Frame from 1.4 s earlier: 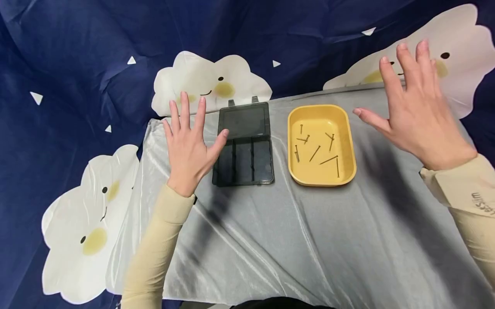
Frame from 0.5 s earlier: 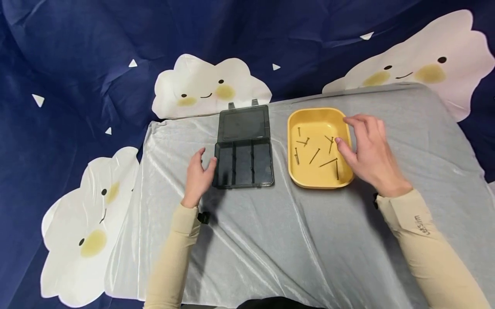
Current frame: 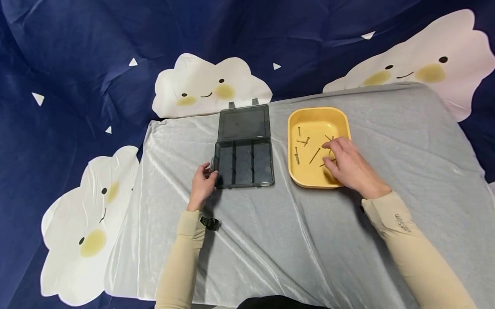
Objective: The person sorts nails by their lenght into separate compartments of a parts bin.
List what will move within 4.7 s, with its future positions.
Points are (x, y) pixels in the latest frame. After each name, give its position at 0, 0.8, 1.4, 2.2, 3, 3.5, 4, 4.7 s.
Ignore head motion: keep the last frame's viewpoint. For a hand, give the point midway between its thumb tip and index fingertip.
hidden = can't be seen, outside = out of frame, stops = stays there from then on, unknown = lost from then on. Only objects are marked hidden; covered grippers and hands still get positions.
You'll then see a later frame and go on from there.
long dark metal nail: (323, 166) hidden hidden hidden (318, 166) (316, 163) (314, 159) (315, 155)
right hand: (330, 152) (328, 162) (329, 165) (328, 164) (330, 167) (329, 167) (325, 162) (324, 156)

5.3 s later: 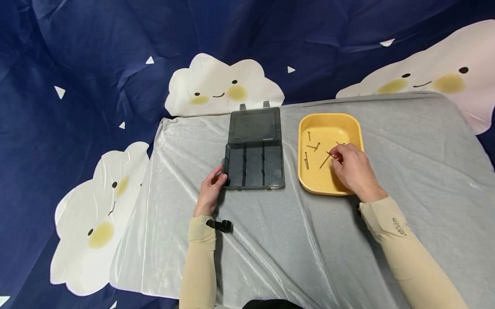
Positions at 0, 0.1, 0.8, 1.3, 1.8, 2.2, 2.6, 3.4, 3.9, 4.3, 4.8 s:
long dark metal nail: (332, 156) (331, 155) (324, 149) (313, 143) (300, 144) (289, 144) (275, 149) (262, 167) (257, 172) (254, 173) (252, 174)
right hand: (338, 156) (338, 155) (329, 149) (318, 143) (305, 144) (292, 145) (280, 151) (265, 165) (260, 171) stops

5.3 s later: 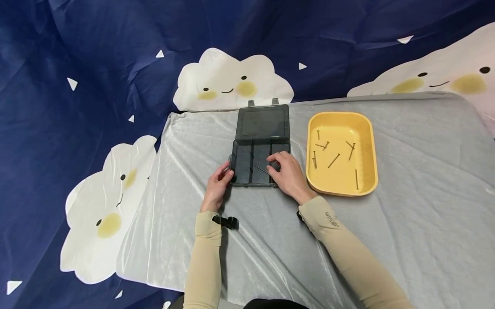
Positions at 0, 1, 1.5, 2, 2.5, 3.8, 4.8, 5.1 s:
long dark metal nail: (333, 160) (333, 160) (333, 160) (333, 160) (332, 168) (324, 174) stops
right hand: (273, 163) (303, 155) (332, 154) (338, 161) (340, 165) (336, 178) stops

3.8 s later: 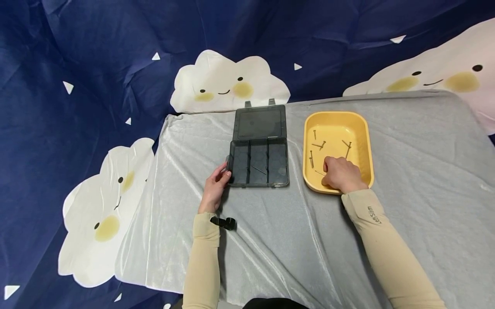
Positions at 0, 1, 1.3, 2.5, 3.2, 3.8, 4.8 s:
long dark metal nail: (320, 173) (323, 172) (323, 172) (325, 160) (325, 153) (318, 149) (284, 146)
right hand: (333, 177) (333, 176) (333, 176) (337, 167) (334, 158) (326, 151) (296, 148)

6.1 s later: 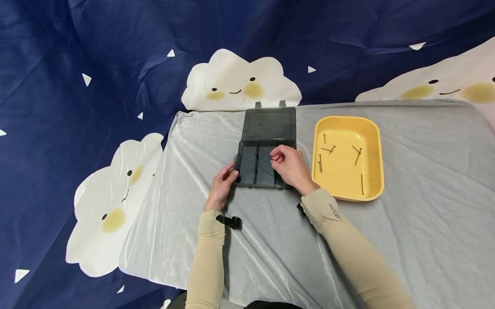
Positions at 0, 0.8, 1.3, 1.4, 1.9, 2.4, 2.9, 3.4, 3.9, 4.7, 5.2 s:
right hand: (277, 159) (275, 159) (277, 155) (278, 154) (279, 158) (278, 158) (289, 154) (319, 144) (331, 155) (335, 163) (344, 169)

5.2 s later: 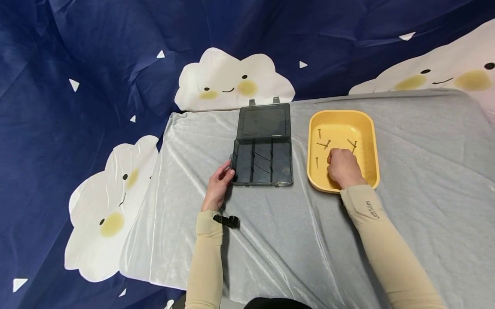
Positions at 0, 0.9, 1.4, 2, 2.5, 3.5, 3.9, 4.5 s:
medium dark metal nail: hidden (329, 168) (329, 169) (328, 169) (328, 167) (326, 165) (326, 162) (322, 158)

